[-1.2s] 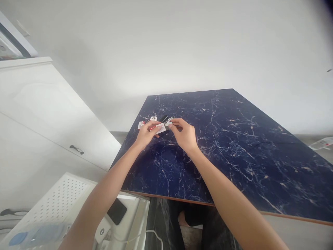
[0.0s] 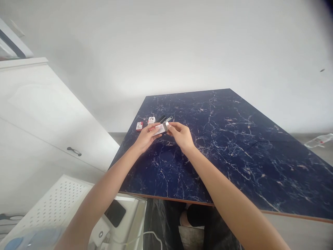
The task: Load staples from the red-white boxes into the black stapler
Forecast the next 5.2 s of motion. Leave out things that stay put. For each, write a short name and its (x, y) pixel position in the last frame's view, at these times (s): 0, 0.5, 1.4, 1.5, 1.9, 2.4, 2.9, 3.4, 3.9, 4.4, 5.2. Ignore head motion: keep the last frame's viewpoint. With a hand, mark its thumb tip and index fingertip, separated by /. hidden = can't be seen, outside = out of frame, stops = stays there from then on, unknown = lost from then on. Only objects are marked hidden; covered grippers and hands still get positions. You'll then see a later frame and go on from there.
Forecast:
black stapler with orange tip: (163, 120) (163, 120) (158, 124) (157, 124) (158, 124) (159, 126) (182, 131) (188, 130) stops
red-white staple box: (159, 130) (158, 128) (141, 128) (141, 129) (142, 129) (143, 137) (144, 145) (170, 149) (163, 153) stops
red-white staple box: (139, 126) (139, 126) hidden hidden hidden hidden (149, 133) (168, 143) (169, 147) (169, 147) (180, 153)
red-white staple box: hidden hidden hidden hidden hidden hidden hidden (172, 137) (177, 141) (177, 141) (186, 147)
left hand: (160, 127)/(160, 124) (161, 128)/(161, 122) (149, 132)/(145, 122) (153, 137)/(150, 126) (154, 136)/(152, 127) (151, 127)/(155, 125) (149, 132)/(149, 128) (166, 130)/(168, 126) (170, 127)/(172, 127) (176, 134)/(179, 126) (187, 148)/(182, 123)
right hand: (168, 125)/(166, 124) (165, 128)/(162, 126) (168, 125)/(170, 113) (167, 126)/(168, 113) (167, 127)/(166, 115) (165, 130)/(164, 122) (189, 137)/(194, 137) (193, 137)/(197, 136) (195, 136)/(196, 134) stops

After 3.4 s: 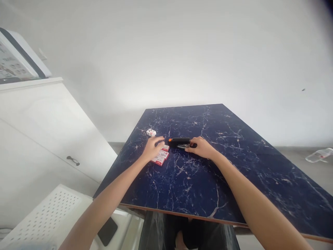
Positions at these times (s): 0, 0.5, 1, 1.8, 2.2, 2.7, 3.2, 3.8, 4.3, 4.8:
red-white staple box: (158, 160) (151, 163) stops
red-white staple box: (162, 154) (163, 158) (163, 158) (173, 164) (165, 162) (165, 162) (165, 162) (165, 162) (164, 163) (168, 162)
red-white staple box: (165, 148) (169, 153) (169, 153) (179, 158) (184, 160) stops
left hand: (161, 141)/(163, 137) (165, 139)/(167, 139) (170, 145)/(173, 138) (179, 160)/(175, 135) (173, 158)/(173, 134) (167, 144)/(171, 143) (166, 145)/(170, 144) (159, 135)/(161, 134) (161, 169)/(168, 160) (169, 146)/(168, 148)
right hand: (186, 149)/(189, 148) (188, 148)/(189, 145) (189, 148)/(190, 145) (189, 148)/(190, 145) (189, 148)/(191, 146) (190, 147)/(189, 143) (194, 148)/(191, 140) (218, 137)/(216, 134) (212, 139)/(209, 138) (205, 142)/(202, 141)

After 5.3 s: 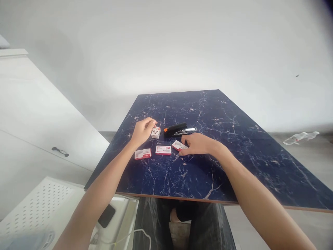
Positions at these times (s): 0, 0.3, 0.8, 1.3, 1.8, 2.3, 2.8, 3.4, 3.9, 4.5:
red-white staple box: (143, 153) (143, 153) (142, 155) (165, 136) (174, 124) (177, 131) (175, 135) (166, 130) (165, 131) (161, 126)
red-white staple box: (180, 147) (180, 138) (179, 143) stops
left hand: (156, 121)/(157, 125) (161, 127)/(162, 132) (150, 159)/(153, 150) (166, 125)/(162, 128) (173, 138)/(169, 117) (172, 136)/(174, 128) (170, 134)/(171, 131) (160, 123)/(162, 122) (160, 123)/(160, 122) (157, 124)/(155, 123)
right hand: (181, 152)/(186, 147) (184, 143)/(182, 138) (182, 147)/(181, 141) (172, 143)/(171, 133) (175, 131)/(174, 128) (180, 126)/(180, 122) (175, 131)/(178, 130) (173, 136)/(174, 135) (171, 141)/(171, 140) (193, 119)/(197, 120)

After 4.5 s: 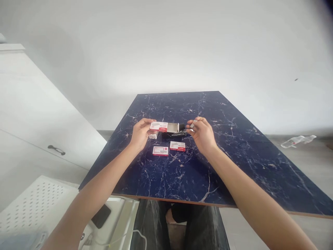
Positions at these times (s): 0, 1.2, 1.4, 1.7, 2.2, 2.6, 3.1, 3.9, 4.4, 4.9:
black stapler with orange tip: (178, 131) (178, 131) (178, 131) (175, 131) (175, 131) (172, 131) stops
red-white staple box: (159, 126) (170, 133) (164, 139) hidden hidden hidden hidden hidden hidden hidden
strip of silver staples: (192, 126) hidden hidden hidden (199, 127) (184, 132) stops
left hand: (155, 124)/(152, 124) (161, 132)/(166, 129) (155, 126)/(156, 127) (163, 133)/(165, 127) (161, 134)/(164, 128) (159, 133)/(162, 128) stops
right hand: (191, 121)/(195, 121) (183, 123)/(175, 137) (201, 118)/(198, 118) (202, 129)/(197, 123) (199, 128)/(201, 129) (186, 134)/(186, 131) (184, 135)/(184, 132) stops

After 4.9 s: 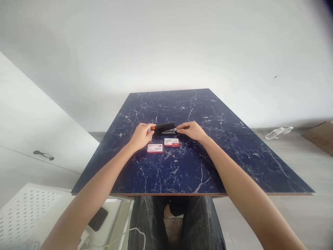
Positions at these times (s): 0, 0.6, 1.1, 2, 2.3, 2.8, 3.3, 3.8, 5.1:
red-white staple box: hidden hidden hidden hidden hidden hidden (150, 133) (159, 137) (163, 133)
red-white staple box: (172, 142) (172, 142) (172, 142) (172, 142) (172, 142) (172, 142) (180, 147) (180, 144) hidden
left hand: (152, 131)/(156, 126) (152, 131)/(156, 126) (153, 131)/(156, 126) (153, 131)/(156, 126) (155, 134)/(156, 122) (161, 136)/(161, 122) (151, 139)/(153, 126) (163, 142)/(163, 126) (156, 136)/(158, 127)
right hand: (178, 131)/(176, 129) (178, 131)/(177, 129) (180, 128)/(178, 126) (178, 131)/(176, 130) (185, 130)/(185, 121) (172, 135)/(173, 115) (178, 143)/(178, 137) (175, 141)/(180, 138) (166, 136)/(165, 125)

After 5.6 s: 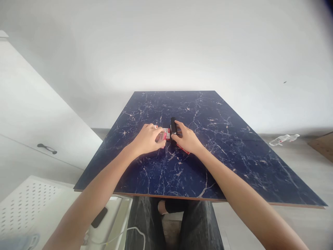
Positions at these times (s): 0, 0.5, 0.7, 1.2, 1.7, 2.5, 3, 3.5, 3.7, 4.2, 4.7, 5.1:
red-white staple box: (161, 137) (161, 134) (163, 129) (165, 131) (167, 133) (167, 133) hidden hidden hidden hidden hidden hidden
red-white staple box: (184, 149) (184, 149) (184, 149) (184, 149) (184, 149) (184, 128) (165, 135) (167, 136) stops
small white patterned box: (156, 132) (156, 132) (156, 132) (156, 132) (156, 132) (156, 132) (156, 132) (157, 134) (155, 132) (170, 128) stops
left hand: (165, 141)/(166, 135) (163, 144)/(163, 126) (168, 137)/(166, 126) (167, 141)/(169, 126) (161, 139)/(163, 120) (168, 142)/(168, 121) (164, 144)/(165, 121) (164, 144)/(165, 122) (158, 135)/(158, 122) (164, 124)/(168, 120) (166, 146)/(169, 121) (168, 145)/(168, 121)
right hand: (174, 135)/(174, 121) (173, 135)/(174, 120) (173, 135)/(174, 121) (173, 135)/(174, 120) (177, 136)/(179, 120) (184, 133)/(188, 132) (172, 133)/(172, 125) (176, 133)/(175, 131) stops

